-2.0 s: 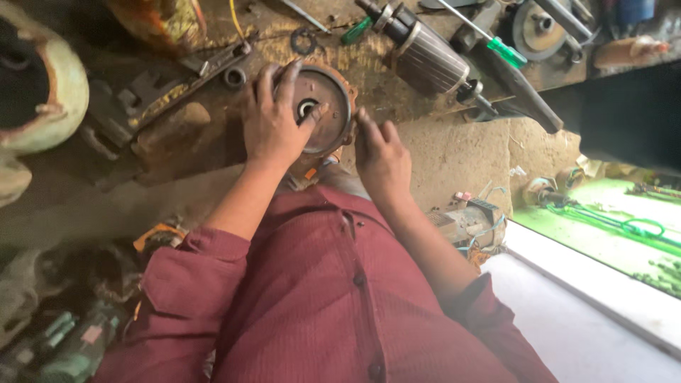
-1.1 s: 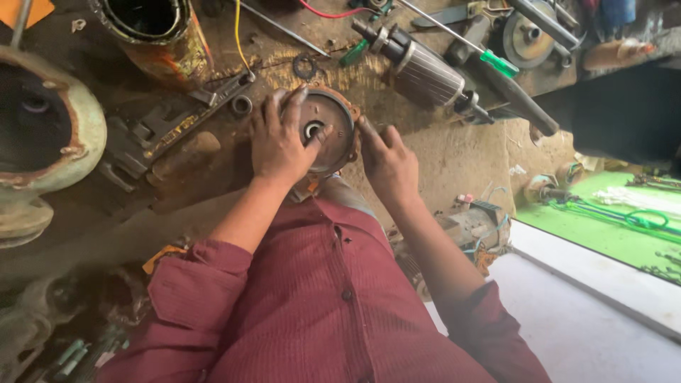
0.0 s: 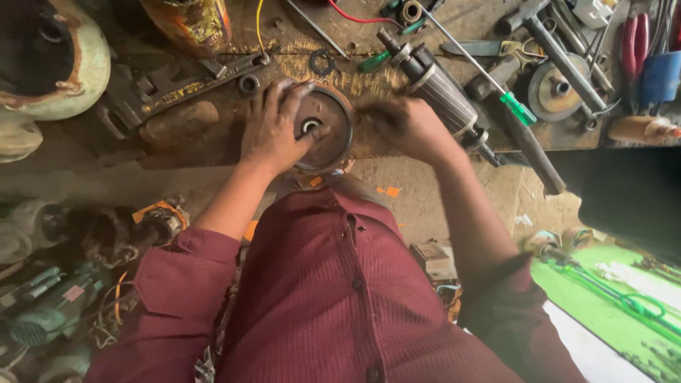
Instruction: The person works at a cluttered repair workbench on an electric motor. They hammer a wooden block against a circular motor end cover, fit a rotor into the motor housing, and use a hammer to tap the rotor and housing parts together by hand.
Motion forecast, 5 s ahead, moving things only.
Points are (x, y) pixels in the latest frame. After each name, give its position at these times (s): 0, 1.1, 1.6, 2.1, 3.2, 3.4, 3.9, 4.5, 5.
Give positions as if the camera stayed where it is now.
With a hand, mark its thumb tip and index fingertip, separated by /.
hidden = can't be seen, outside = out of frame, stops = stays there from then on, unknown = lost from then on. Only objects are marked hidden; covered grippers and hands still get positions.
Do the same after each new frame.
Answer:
round rusty motor end cover: (312, 129) (312, 125) (316, 127) (316, 131) (330, 118) (330, 118) (329, 120) (323, 95) (314, 107)
small dark piece of sandpaper: hidden (384, 158) (367, 150) (364, 139) (332, 183) (324, 180) (363, 204) (383, 194) (374, 165)
left hand: (326, 130)/(308, 83) (356, 91)/(357, 88) (318, 122)/(319, 72) (323, 123)/(311, 79) (268, 135)/(263, 117) (294, 163)/(306, 122) (303, 160)/(353, 146) (359, 138)/(357, 66) (354, 128)/(336, 54)
right hand: (373, 124)/(365, 109) (386, 169)/(380, 154) (371, 167)/(369, 149) (362, 137)/(358, 119) (328, 195)/(330, 175) (326, 195)/(323, 175) (355, 215)/(361, 197) (380, 209)/(390, 197) (367, 186)/(385, 159)

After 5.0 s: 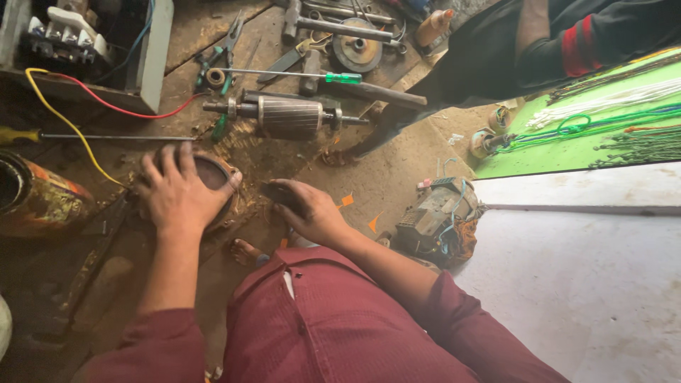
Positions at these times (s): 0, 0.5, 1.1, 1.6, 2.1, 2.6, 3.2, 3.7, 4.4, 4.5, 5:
round rusty motor end cover: (195, 189) (205, 212) (209, 215) (205, 212) (206, 211) (206, 210) (209, 216) (208, 218) (206, 217) (205, 217) (213, 220)
small dark piece of sandpaper: (272, 191) (272, 196) (280, 205) (284, 201) (263, 196) (262, 196) (256, 193) (254, 196) (262, 196) (268, 187) (279, 197)
left hand: (241, 179)/(182, 142) (246, 183)/(198, 158) (230, 193)/(241, 186) (225, 187)/(234, 182) (225, 194)/(191, 168) (234, 199)/(192, 168) (230, 200)/(180, 186) (230, 199)/(178, 186) (228, 198)/(182, 182) (226, 195)/(203, 174) (242, 179)/(240, 179)
right hand: (281, 210)/(276, 181) (276, 211)/(270, 187) (284, 219)/(281, 195) (287, 215)/(284, 192) (263, 210)/(260, 187) (270, 207)/(267, 192) (261, 205)/(257, 186) (257, 203)/(251, 186) (267, 201)/(263, 187) (273, 195)/(270, 180) (285, 207)/(282, 192)

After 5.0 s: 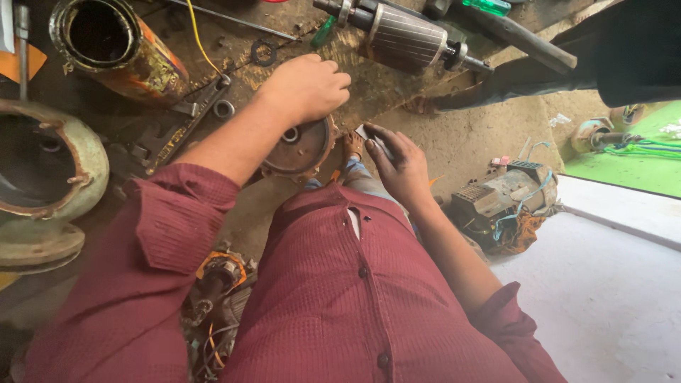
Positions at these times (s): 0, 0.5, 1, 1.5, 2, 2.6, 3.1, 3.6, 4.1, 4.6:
round rusty motor end cover: (293, 135) (290, 134) (290, 129) (290, 129) (291, 130) (291, 129) (292, 133) (291, 130) (288, 130) (294, 117)
small dark piece of sandpaper: (365, 132) (357, 130) (338, 119) (332, 110) hidden hidden hidden hidden hidden hidden
left hand: (332, 99)/(329, 99) (304, 71)/(303, 63) (304, 118)/(275, 82) (305, 118)/(276, 82) (306, 119)/(278, 82) (306, 120)/(277, 82) (309, 121)/(281, 82) (309, 121)/(278, 80) (286, 108)/(233, 82) (257, 100)/(245, 98)
right hand: (369, 145)/(370, 126) (362, 145)/(362, 124) (340, 126)/(338, 109) (340, 126)/(337, 107) (338, 125)/(332, 101) (337, 124)/(330, 95) (336, 119)/(328, 92) (334, 114)/(322, 92) (321, 98)/(304, 85) (361, 131)/(348, 118)

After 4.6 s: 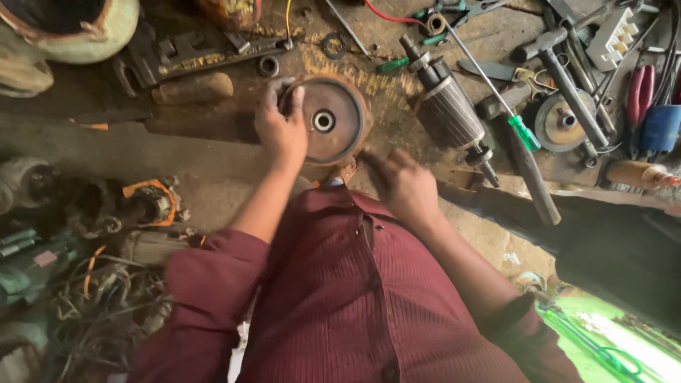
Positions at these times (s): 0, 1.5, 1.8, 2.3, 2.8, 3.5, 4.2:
round rusty motor end cover: (323, 120) (332, 117) (332, 115) (332, 118) (334, 128) (301, 126) (305, 120)
small dark piece of sandpaper: hidden hidden hidden hidden (354, 201) (412, 219) hidden
left hand: (303, 86)/(294, 77) (337, 84)/(313, 56) (296, 90)/(279, 64) (310, 142)/(307, 117) (379, 109)/(369, 97) (321, 65)/(307, 69) (285, 83)/(272, 70)
right hand: (371, 170)/(367, 152) (368, 93)/(355, 66) (385, 148)/(378, 128) (355, 178)/(355, 158) (351, 212)/(355, 197) (402, 226)/(419, 219) (568, 153)/(584, 143)

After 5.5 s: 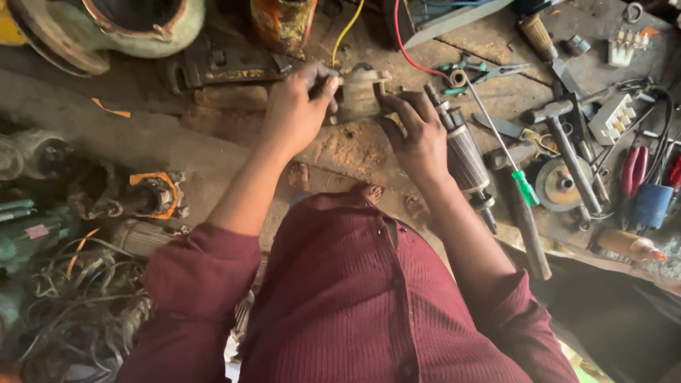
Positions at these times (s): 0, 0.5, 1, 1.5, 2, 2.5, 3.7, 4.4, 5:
round rusty motor end cover: (356, 96) (361, 114) (369, 119) (368, 161) (369, 161) (367, 163) (340, 159) (353, 158) (362, 154)
left hand: (337, 84)/(334, 83) (354, 123)/(356, 107) (359, 133)/(378, 119) (356, 182)/(367, 172) (272, 123)/(271, 113) (310, 170)/(321, 147) (333, 150)/(314, 132) (343, 148)/(319, 119) (360, 163)/(358, 151)
right hand: (383, 123)/(388, 101) (405, 140)/(402, 127) (398, 163)/(408, 132) (377, 207)/(415, 165) (367, 211)/(405, 175) (393, 190)/(399, 174) (403, 208)/(426, 180) (489, 210)/(505, 183) (487, 204)/(494, 177)

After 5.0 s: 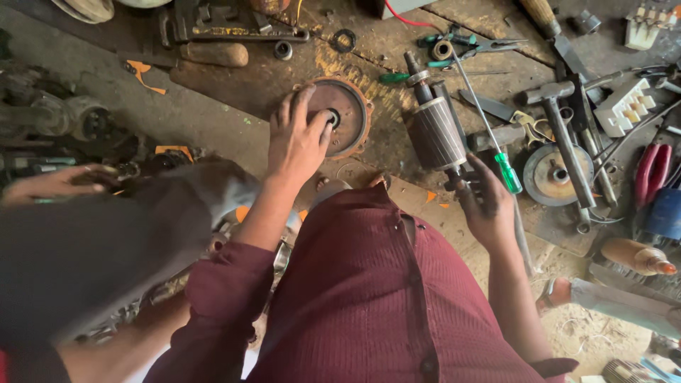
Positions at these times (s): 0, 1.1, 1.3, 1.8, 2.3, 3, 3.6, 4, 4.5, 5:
motor rotor with shaft: (435, 134) (435, 134) (435, 134) (435, 134) (437, 142) (435, 141) (400, 151) (406, 150) (414, 150) (431, 158)
left hand: (329, 128)/(327, 115) (340, 144)/(331, 129) (332, 147)/(330, 129) (322, 148)/(326, 130) (323, 143)/(320, 131) (423, 163)/(444, 137) (389, 159)/(429, 149) (393, 167)/(437, 146) (405, 166)/(445, 147) (424, 167)/(463, 157)
right hand: (460, 186)/(471, 157) (372, 174)/(381, 164) (367, 166)/(381, 161) (454, 201)/(473, 203) (463, 205)/(471, 195) (458, 221)/(458, 214) (431, 237)/(436, 227) (435, 232)/(447, 228) (440, 227)/(448, 218) (448, 225)/(452, 210)

